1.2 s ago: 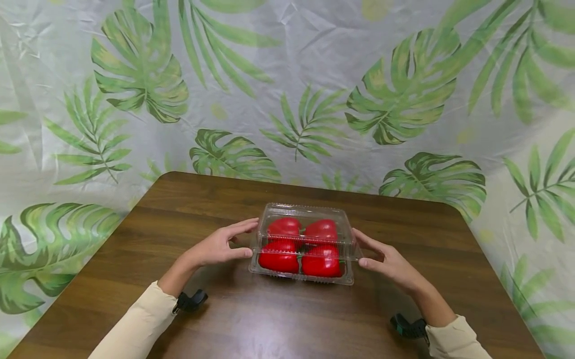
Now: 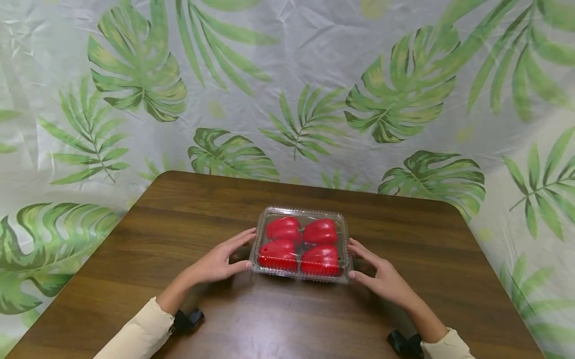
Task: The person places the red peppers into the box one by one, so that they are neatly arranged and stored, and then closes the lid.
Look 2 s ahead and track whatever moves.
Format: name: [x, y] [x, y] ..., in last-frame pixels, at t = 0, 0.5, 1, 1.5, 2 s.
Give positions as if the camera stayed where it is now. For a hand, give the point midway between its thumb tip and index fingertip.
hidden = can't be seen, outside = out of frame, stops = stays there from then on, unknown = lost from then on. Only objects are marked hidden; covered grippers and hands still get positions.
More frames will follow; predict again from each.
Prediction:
left hand: [260, 248] [259, 255] stops
right hand: [351, 259] [352, 258] [352, 260] [351, 271] [351, 275]

